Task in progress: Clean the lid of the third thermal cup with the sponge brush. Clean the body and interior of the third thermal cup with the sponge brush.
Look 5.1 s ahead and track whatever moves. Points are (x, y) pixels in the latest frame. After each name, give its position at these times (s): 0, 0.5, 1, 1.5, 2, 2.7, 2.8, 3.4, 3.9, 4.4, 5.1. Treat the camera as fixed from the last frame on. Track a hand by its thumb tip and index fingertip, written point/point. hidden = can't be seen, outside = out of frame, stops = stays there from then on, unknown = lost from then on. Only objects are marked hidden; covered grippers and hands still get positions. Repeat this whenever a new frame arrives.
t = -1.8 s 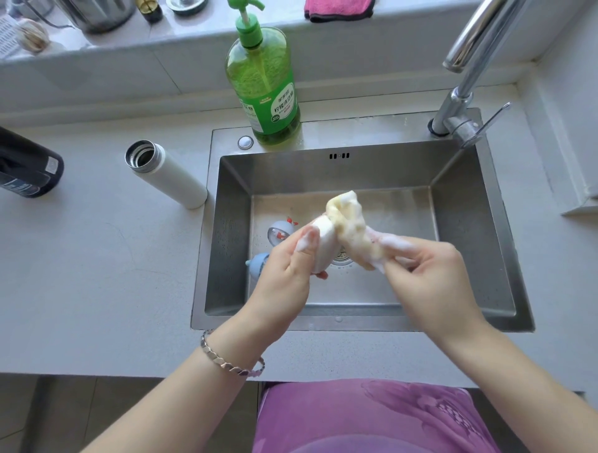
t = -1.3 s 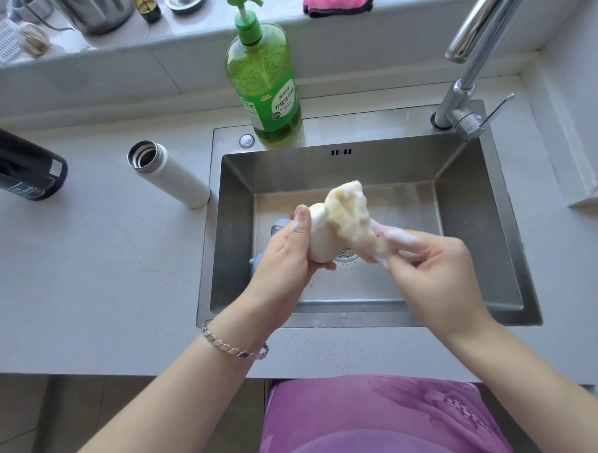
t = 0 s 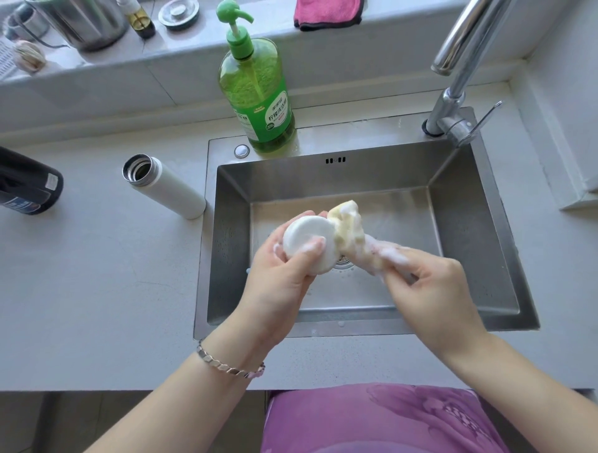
white round cup lid: (310, 244) (335, 235) (301, 239) (309, 236) (307, 236) (323, 237) (320, 235) (359, 254) (384, 253) (373, 282) (373, 282)
yellow sponge brush with blue handle: (354, 238) (323, 248) (331, 231) (351, 239) (359, 227) (358, 226) (357, 233) (437, 243) (453, 248) (386, 239) (271, 218)
left hand: (322, 238)/(317, 213) (330, 252)/(317, 249) (318, 251)/(309, 234) (326, 250)/(296, 233) (303, 228)/(293, 225) (317, 233)/(306, 220) (319, 234)/(306, 218) (363, 250)/(358, 243) (386, 257)/(385, 252) (340, 257)/(343, 252) (161, 184)/(149, 188)
right hand: (376, 262)/(358, 257) (350, 268)/(330, 254) (349, 254)/(334, 254) (365, 256)/(346, 243) (375, 245)/(360, 229) (374, 252)/(354, 234) (378, 258)/(358, 244) (448, 261)/(436, 244) (462, 261)/(452, 247) (394, 252)/(388, 251) (296, 236)/(269, 230)

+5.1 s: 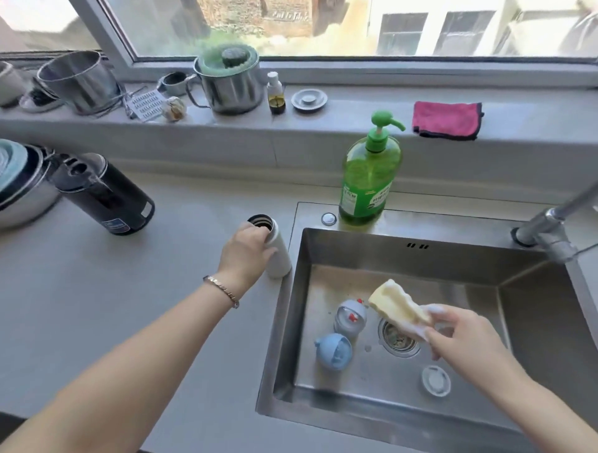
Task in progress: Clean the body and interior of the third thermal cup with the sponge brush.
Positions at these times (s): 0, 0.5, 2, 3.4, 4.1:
yellow sponge brush with blue handle: (401, 310) (416, 321) (498, 313) (591, 398) (495, 349)
white thermal cup body: (272, 248) (423, 312) (477, 335) (497, 353) (473, 349)
left hand: (274, 243)/(263, 245) (406, 333)/(424, 327) (460, 331)/(479, 336) (479, 335)/(488, 341) (459, 342)/(474, 350)
right hand: (425, 335)/(403, 325) (441, 353)/(420, 331) (539, 346)/(500, 314) (573, 364)/(552, 364) (529, 372)/(496, 358)

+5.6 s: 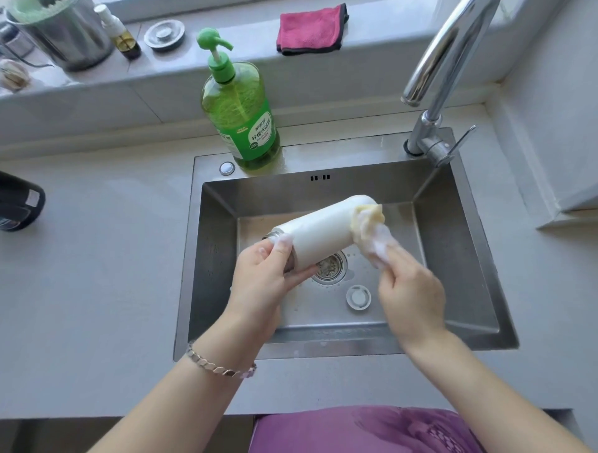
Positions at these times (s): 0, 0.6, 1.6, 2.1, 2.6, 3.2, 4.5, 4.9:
yellow sponge brush with blue handle: (372, 234) (341, 249) (407, 263) (351, 252) (355, 242) (345, 251) (343, 269) (357, 254)
white thermal cup body: (321, 234) (332, 225) (336, 268) (305, 273) (309, 281) (300, 273) (295, 281) (309, 290)
left hand: (288, 234)/(309, 239) (282, 225)/(303, 236) (291, 275)/(288, 274) (324, 291)/(316, 247) (328, 298)/(327, 246) (320, 295)/(320, 243) (318, 301)/(316, 249) (329, 309)/(330, 256)
right hand: (386, 268)/(363, 235) (369, 274)/(343, 239) (380, 267)/(373, 243) (348, 280)/(340, 255) (364, 255)/(351, 245) (357, 267)/(338, 261) (357, 288)/(337, 282) (367, 271)/(350, 266)

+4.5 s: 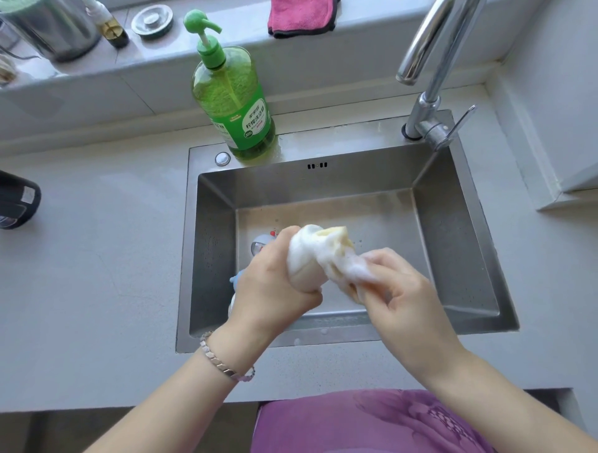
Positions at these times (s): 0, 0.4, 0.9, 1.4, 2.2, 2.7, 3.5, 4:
yellow sponge brush with blue handle: (340, 255) (354, 240) (376, 252) (376, 233) (343, 246) (343, 233) (347, 259) (346, 249)
white thermal cup body: (292, 269) (307, 278) (289, 243) (322, 241) (299, 286) (294, 282) (279, 283) (286, 288)
left hand: (316, 289)/(313, 236) (327, 296)/(327, 244) (292, 202)/(272, 217) (325, 225)/(307, 222) (331, 282)/(312, 239) (306, 303)/(307, 243) (292, 308)/(297, 252) (295, 307)/(307, 252)
right hand: (355, 274)/(335, 268) (365, 257)/(348, 253) (333, 273)/(361, 227) (349, 265)/(358, 222) (363, 264)/(339, 251) (374, 243)/(356, 243) (355, 277)/(339, 268) (382, 267)/(322, 238)

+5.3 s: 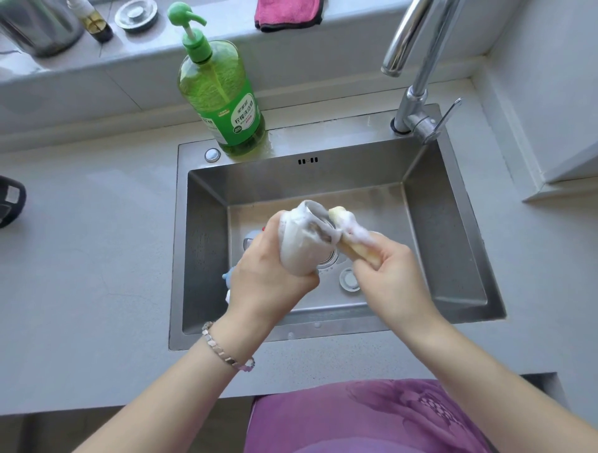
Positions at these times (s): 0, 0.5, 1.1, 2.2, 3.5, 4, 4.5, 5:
yellow sponge brush with blue handle: (355, 238) (361, 250) (347, 272) (346, 273) (325, 272) (323, 255) (323, 282) (322, 282)
white thermal cup body: (290, 250) (269, 275) (274, 286) (272, 292) (292, 290) (288, 281) (292, 289) (291, 289)
left hand: (314, 269)/(302, 215) (285, 294)/(287, 241) (287, 305)/(298, 255) (282, 311)/(296, 261) (309, 315)/(318, 262) (312, 304)/(303, 252) (324, 313)/(315, 262) (316, 314)/(313, 268)
right hand: (352, 264)/(327, 243) (392, 277)/(355, 253) (359, 261)/(356, 271) (350, 267)/(365, 286) (324, 241)/(322, 270) (355, 207)/(334, 243) (340, 242)/(326, 262) (336, 253)/(321, 263)

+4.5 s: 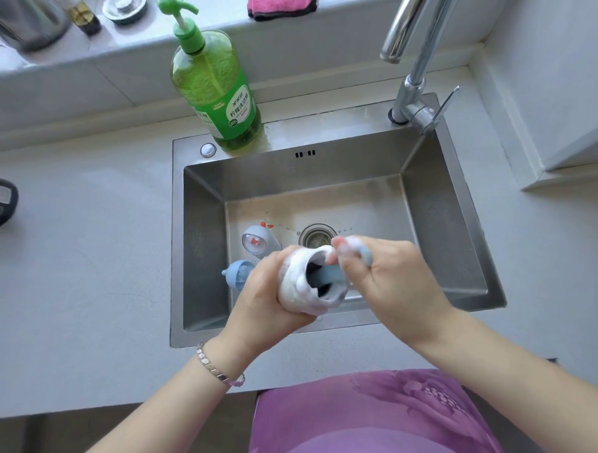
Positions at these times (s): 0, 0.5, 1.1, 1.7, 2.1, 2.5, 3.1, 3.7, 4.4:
yellow sponge brush with blue handle: (326, 275) (325, 275) (323, 258) (314, 275) (311, 277) (311, 282) (314, 272) (308, 274) (318, 273)
white thermal cup body: (294, 283) (293, 283) (280, 273) (295, 282) (291, 277) (287, 277) (273, 286) (279, 288) (270, 282)
left hand: (327, 306)/(317, 255) (319, 307)/(315, 261) (310, 278)/(301, 246) (317, 297)/(311, 258) (318, 286)/(313, 251) (320, 279)/(310, 248) (302, 296)/(292, 266) (300, 310)/(296, 272) (286, 304)/(287, 274)
right hand: (343, 234)/(328, 255) (339, 245)/(323, 256) (383, 206)/(349, 240) (329, 264)/(325, 267) (309, 265)/(304, 280) (321, 266)/(310, 274) (350, 254)/(342, 257) (321, 245)/(318, 246) (337, 256)/(326, 250)

